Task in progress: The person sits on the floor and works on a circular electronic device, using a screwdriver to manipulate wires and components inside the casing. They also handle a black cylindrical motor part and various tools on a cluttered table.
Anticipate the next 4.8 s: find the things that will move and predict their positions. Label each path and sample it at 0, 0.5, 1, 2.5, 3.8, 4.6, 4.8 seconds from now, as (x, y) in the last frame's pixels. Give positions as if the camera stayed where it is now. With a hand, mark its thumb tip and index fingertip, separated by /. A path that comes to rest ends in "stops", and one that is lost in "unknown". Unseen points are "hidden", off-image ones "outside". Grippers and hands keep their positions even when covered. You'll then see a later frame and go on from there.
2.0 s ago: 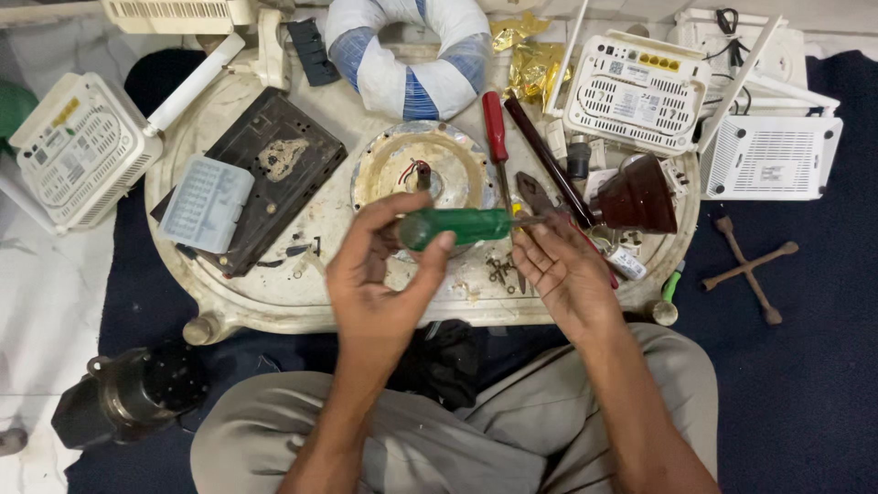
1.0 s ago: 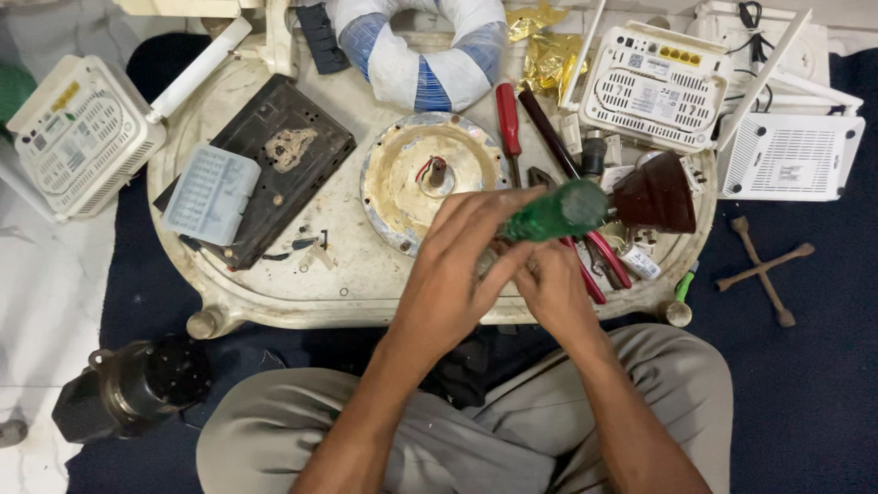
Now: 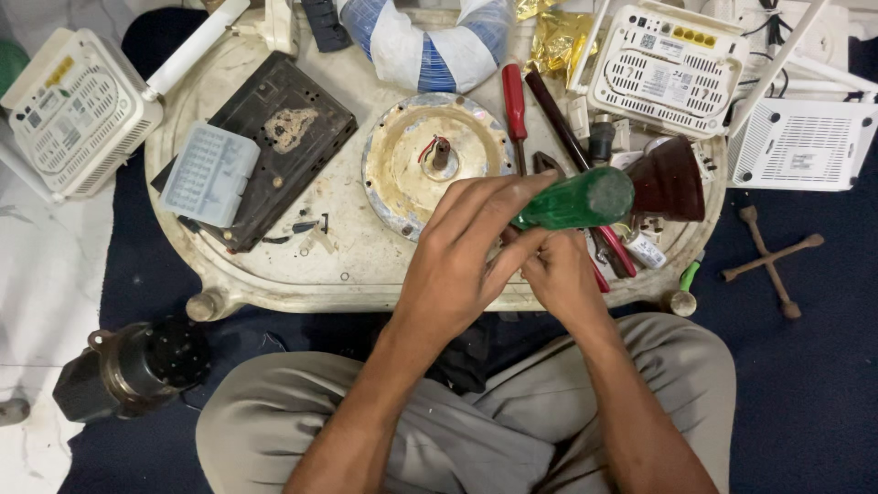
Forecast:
green-handled screwdriver: (556, 209) (518, 194) (527, 203) (484, 191) (534, 162) (545, 179) (545, 179)
left hand: (541, 237)/(541, 177) (518, 223)/(493, 166) (521, 228)/(515, 179) (504, 221)/(477, 173) (431, 206)/(405, 191) (388, 197)/(377, 198) (387, 196)/(379, 197)
right hand: (516, 245)/(515, 244) (508, 246)/(509, 226) (504, 242)/(512, 228) (501, 235)/(505, 214) (539, 219)/(545, 213) (491, 193)/(485, 189) (494, 189)/(494, 180)

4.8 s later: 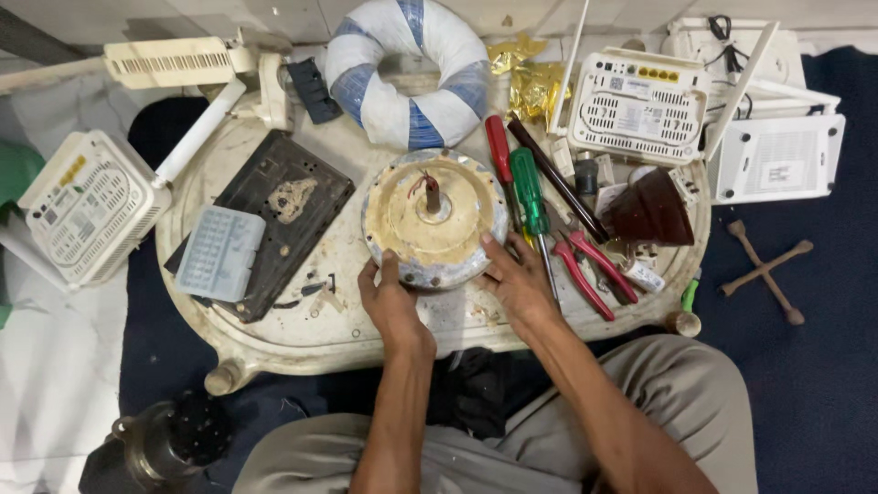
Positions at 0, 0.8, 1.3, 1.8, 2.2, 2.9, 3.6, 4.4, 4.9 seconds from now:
round cream fan motor housing: (435, 217) (513, 211) (712, 240) (780, 298) (759, 304) (766, 289) stops
black cylindrical motor: (155, 447) (155, 447) (155, 447) (155, 447) (155, 447) (155, 447) (155, 447) (123, 458) (110, 467)
left hand: (386, 256)/(379, 256) (469, 259)/(455, 245) (686, 283)/(656, 263) (776, 307)/(755, 285) (806, 313)/(769, 284) (686, 286)/(680, 277) (186, 397)/(198, 354) outside outside
right hand: (487, 240)/(486, 229) (591, 253)/(585, 244) (845, 322)/(820, 293) outside/(869, 361) (862, 369)/(831, 357) (821, 320)/(861, 308) (208, 408)/(194, 370) (80, 464)/(60, 448) (59, 475)/(49, 467)

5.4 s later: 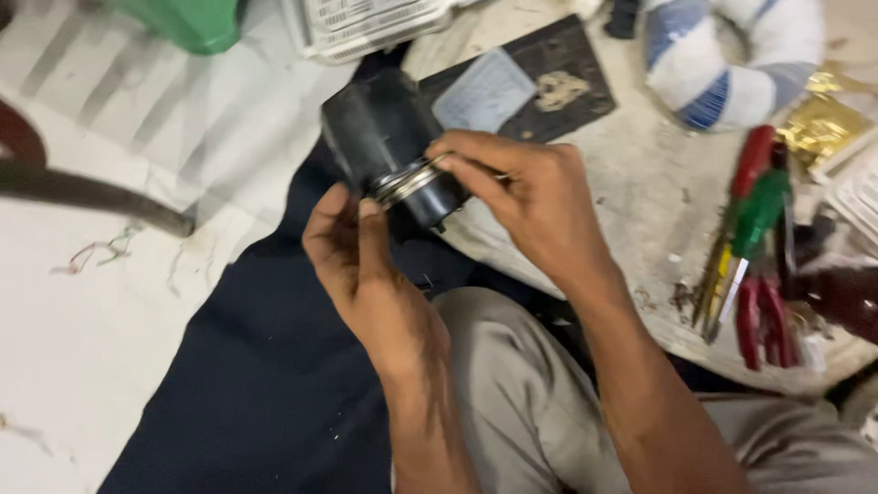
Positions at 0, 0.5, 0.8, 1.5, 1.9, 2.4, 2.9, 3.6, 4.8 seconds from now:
black cylindrical motor: (395, 148) (722, 206) (736, 226) (774, 232) (763, 218) (752, 211) (752, 213) (756, 212) (765, 215)
left hand: (368, 211)/(346, 191) (656, 219)/(665, 202) (668, 240)/(684, 225) (700, 239)/(714, 222) (725, 263)/(731, 218) (689, 263)/(712, 210) (677, 261)/(706, 201) (669, 262)/(692, 198) (683, 262)/(694, 207)
right hand: (453, 168)/(446, 145) (728, 237)/(725, 218) (736, 265)/(732, 246) (740, 267)/(744, 248) (707, 267)/(729, 238) (683, 279)/(730, 234) (682, 279)/(736, 232) (681, 277)/(738, 231) (686, 276)/(742, 236)

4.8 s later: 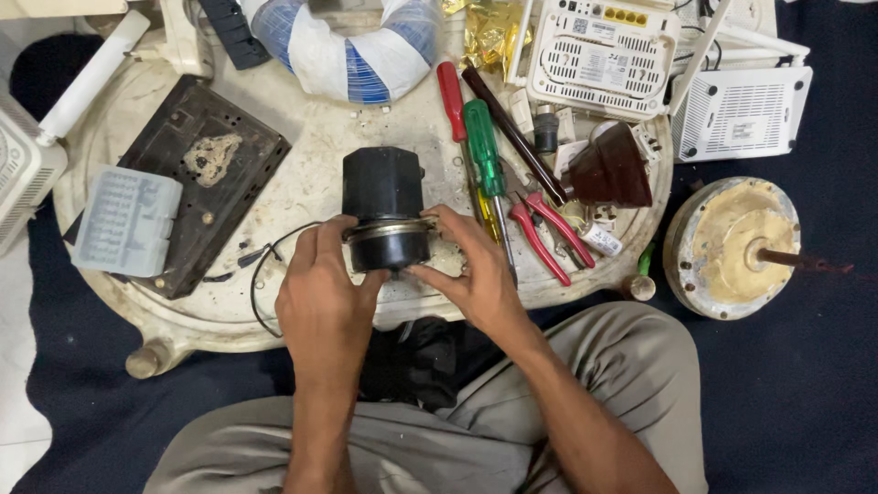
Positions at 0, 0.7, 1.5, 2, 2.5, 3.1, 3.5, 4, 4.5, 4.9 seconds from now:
round cream fan motor housing: (733, 248) (733, 248) (733, 248) (733, 248) (733, 248) (732, 290) (707, 282) (776, 244) (417, 205) (416, 211)
black cylindrical motor: (386, 207) (352, 229) (48, 445) (72, 446) stops
left hand: (383, 271)/(348, 221) (351, 324)/(300, 269) outside outside (385, 405)/(396, 357) (745, 303)/(744, 271) (706, 271)/(682, 251) (710, 268)/(693, 234) (347, 248)/(338, 237) (349, 257)/(350, 244)
right hand: (413, 269)/(434, 204) (393, 307)/(409, 228) outside/(26, 449) (124, 476)/(63, 445) (411, 319)/(390, 275) (854, 322)/outside (843, 283)/(832, 274) outside (426, 197)/(429, 168) (415, 214)/(413, 172)

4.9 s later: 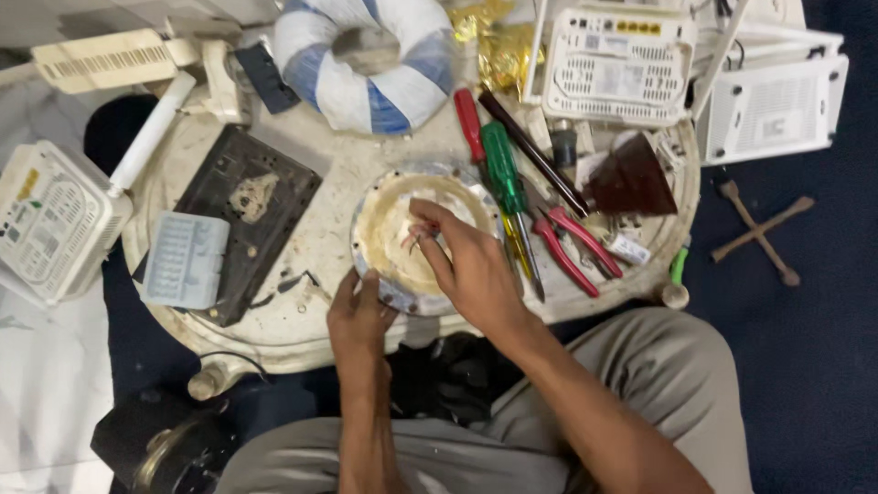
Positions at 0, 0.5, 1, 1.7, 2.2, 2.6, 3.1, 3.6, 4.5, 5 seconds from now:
green-handled screwdriver: (509, 188) (509, 188) (509, 188) (504, 201) (491, 200) stops
small yellow screwdriver: (516, 244) (516, 244) (516, 244) (516, 244) (514, 229) (506, 296) (491, 307) (505, 283) (484, 263) (492, 268)
left hand: (373, 281)/(374, 269) (452, 324)/(444, 311) (446, 313)/(435, 300) (471, 306)/(463, 289) (466, 299)/(467, 295) (449, 277)/(473, 275) (487, 300)/(478, 281) (443, 266)/(409, 243) (413, 240)/(407, 225) (417, 242)/(413, 230)
right hand: (422, 241)/(418, 206) (514, 272)/(528, 246) (521, 280)/(521, 257) (518, 263)/(525, 253) (510, 258)/(520, 251) (491, 302)/(490, 279) (490, 313)/(478, 280) (517, 281)/(496, 289) (490, 285)/(487, 255) (492, 278)/(488, 251)

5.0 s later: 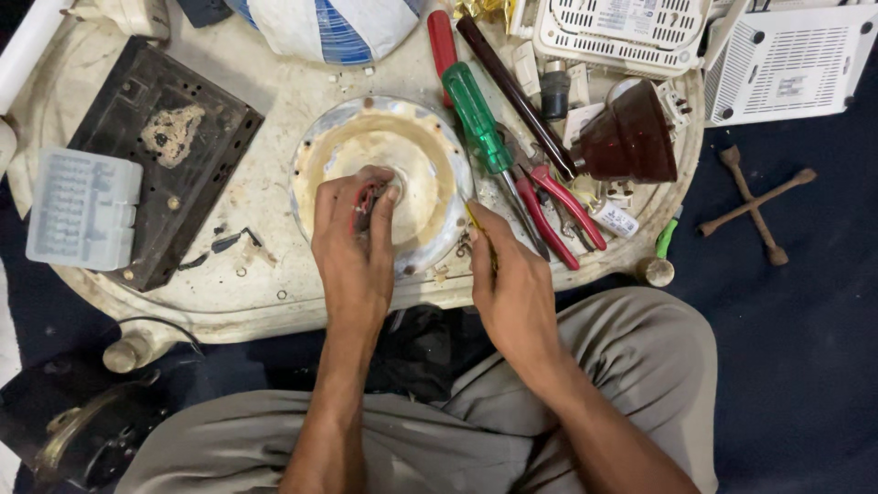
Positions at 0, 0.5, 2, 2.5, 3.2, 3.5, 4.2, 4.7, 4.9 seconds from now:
left hand: (386, 190)/(382, 174) (389, 190)/(388, 179) (409, 190)/(398, 187) (408, 189)/(398, 182) stops
right hand: (479, 241)/(476, 206) (479, 245)/(475, 215) (483, 245)/(484, 217) (489, 243)/(486, 218) (494, 247)/(489, 223) (493, 251)/(492, 227) (496, 246)/(492, 220) (490, 243)/(485, 218) (488, 245)/(485, 220)

